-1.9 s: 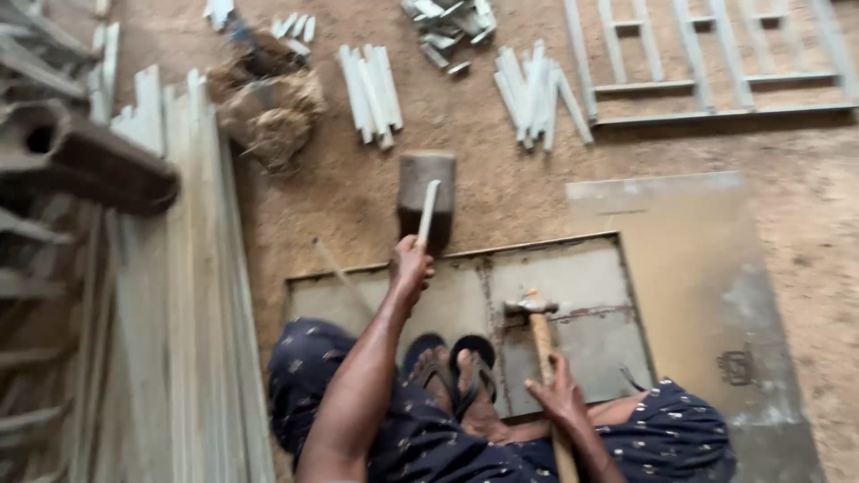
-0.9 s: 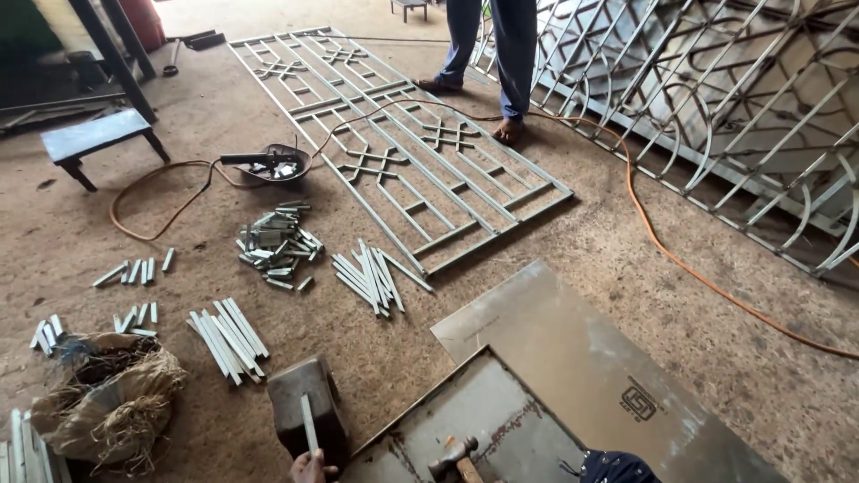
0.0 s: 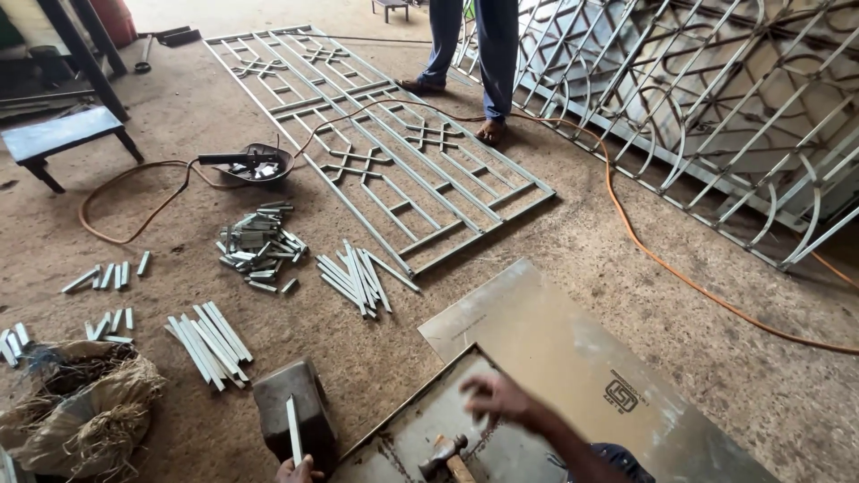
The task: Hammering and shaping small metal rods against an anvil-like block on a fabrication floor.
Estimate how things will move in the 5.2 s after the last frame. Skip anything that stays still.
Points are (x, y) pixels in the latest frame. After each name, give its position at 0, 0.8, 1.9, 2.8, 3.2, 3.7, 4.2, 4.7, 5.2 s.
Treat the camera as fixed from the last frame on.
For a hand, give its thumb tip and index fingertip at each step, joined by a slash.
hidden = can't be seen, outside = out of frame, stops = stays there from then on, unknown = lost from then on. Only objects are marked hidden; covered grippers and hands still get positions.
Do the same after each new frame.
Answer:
ball-peen hammer with wooden handle: (459, 470) (472, 478) (417, 446) (349, 403) (348, 406) (383, 430) (345, 396) (362, 421) outside
short square metal rod: (294, 435) (297, 422) (300, 420) (301, 412) stops
left hand: (310, 445)/(309, 454) (306, 443)/(308, 453) (303, 440)/(313, 448) (306, 434)/(315, 443) (304, 434)/(312, 441) (296, 437)/(307, 444) (300, 435)/(312, 443) (298, 435)/(308, 445) (300, 437)/(302, 435)
right hand: (468, 404)/(464, 390) outside/(475, 475) (422, 466)/(421, 441) (363, 411)/(363, 392) (360, 406)/(361, 383) (379, 433)/(385, 417) (350, 398)/(353, 389) (360, 428)/(366, 411) outside/(413, 471)

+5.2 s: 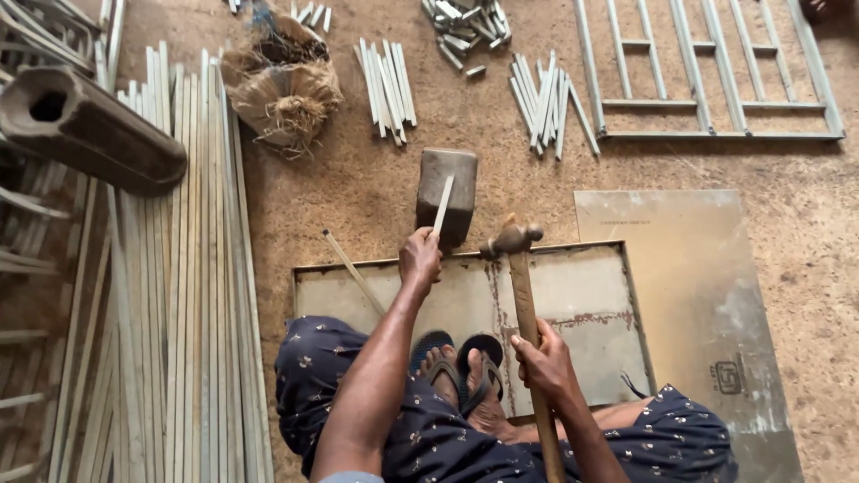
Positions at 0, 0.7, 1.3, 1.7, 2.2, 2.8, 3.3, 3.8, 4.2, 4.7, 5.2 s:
ball-peen hammer with wooden handle: (530, 341) (506, 228) (546, 331) (575, 409) (571, 418) (571, 419) (571, 420) (575, 417) (576, 341) (524, 239) (519, 260)
short square metal rod: (442, 211) (444, 209) (440, 199) (438, 210) (461, 186) (460, 183) (465, 187) (453, 202) (450, 201) (454, 208) (446, 216)
left hand: (435, 232)/(435, 232) (437, 228)/(440, 246) (445, 227)/(434, 227) (439, 251)/(438, 234) (455, 198)/(465, 191) (450, 192)/(460, 187) (464, 199)/(459, 193) (455, 248)/(450, 249) (446, 234)/(451, 251) (447, 239)/(452, 259) (442, 241)/(447, 261)
right hand: (513, 336)/(520, 319) (503, 238)/(509, 222) (527, 320)/(532, 309) (560, 390)/(563, 392) (560, 393)/(558, 393) (562, 392)/(559, 393) (561, 391)/(558, 392) (560, 400)/(562, 400) (560, 374)/(569, 352) (520, 248)/(530, 236) (512, 277)/(520, 257)

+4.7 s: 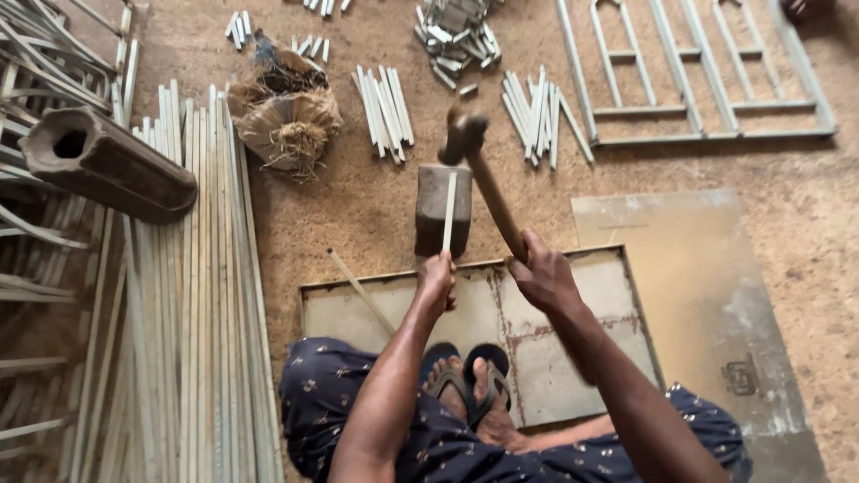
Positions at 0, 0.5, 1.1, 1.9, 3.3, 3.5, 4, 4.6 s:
ball-peen hammer with wooden handle: (514, 241) (511, 264) (597, 375) (552, 255) (572, 372) (569, 392) (570, 275) (551, 228)
short square metal rod: (448, 216) (441, 224) (433, 199) (425, 198) (443, 207) (452, 200) (455, 214) (455, 214)
left hand: (444, 246)/(449, 265) (438, 248)/(444, 268) (395, 214)/(392, 225) (378, 206)/(386, 203) (414, 229)/(414, 226) (442, 235)/(441, 239) (454, 249)/(457, 257) (455, 248)/(457, 256)
right hand: (511, 251)/(520, 239) (505, 279)/(512, 259) (576, 401)/(581, 396) (526, 271)/(533, 262) (552, 369)/(554, 362) (547, 388)/(551, 380) (547, 300)/(557, 286) (538, 252)/(547, 239)

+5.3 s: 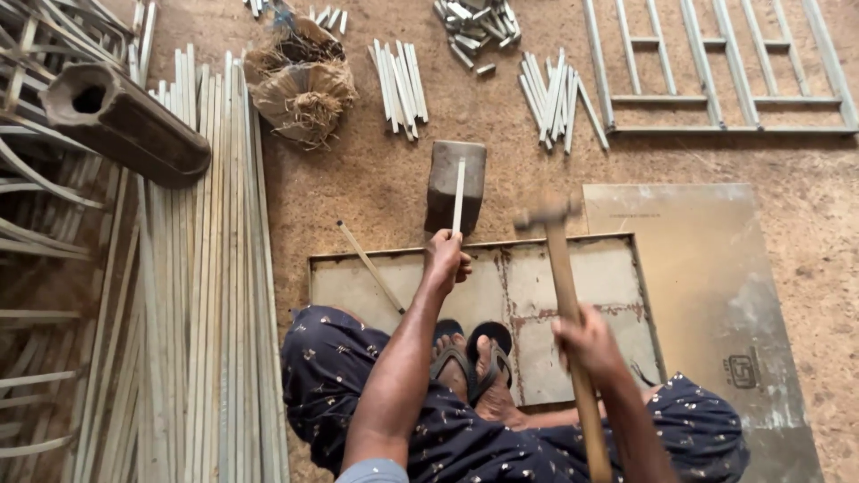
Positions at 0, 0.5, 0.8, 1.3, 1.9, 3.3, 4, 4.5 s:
ball-peen hammer with wooden handle: (570, 322) (577, 388) (582, 381) (582, 381) (582, 381) (507, 211) (515, 214) (548, 285)
short square metal rod: (459, 200) (483, 256) (521, 301) (458, 225) (466, 193) (445, 201) (450, 206) (451, 190)
left hand: (458, 232)/(460, 238) (503, 259)/(495, 274) (518, 268)/(524, 259) (463, 238)/(466, 239) (461, 203)/(470, 203) (444, 224)/(452, 241) (445, 225)/(450, 239) (447, 214)/(445, 223)
right hand: (551, 324)/(557, 309) (565, 341)/(592, 308) (521, 310)/(520, 297) (459, 237)/(456, 234) (566, 377)/(583, 358) (506, 221)/(511, 201) (511, 223)/(517, 207) (526, 277)/(531, 260)

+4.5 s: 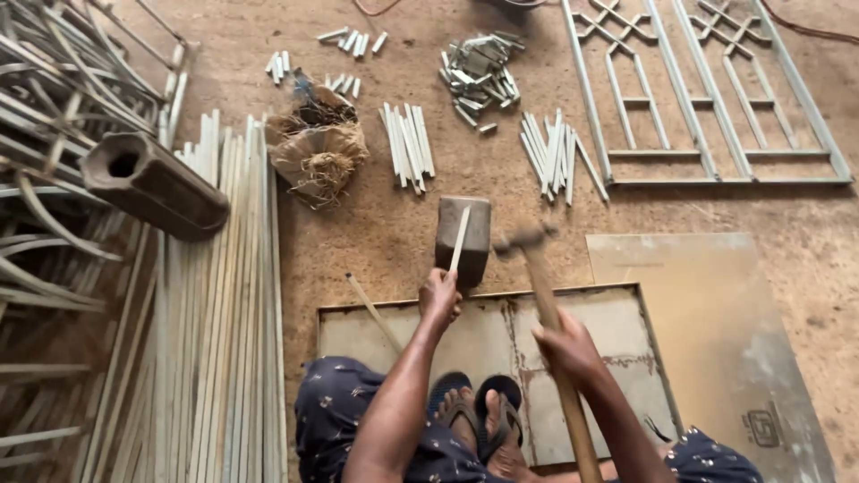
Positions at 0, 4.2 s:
ball-peen hammer with wooden handle: (554, 342) (585, 406)
left hand: (456, 266)/(454, 275) (449, 283)/(450, 280)
right hand: (534, 331)/(539, 313) (551, 417)/(561, 397)

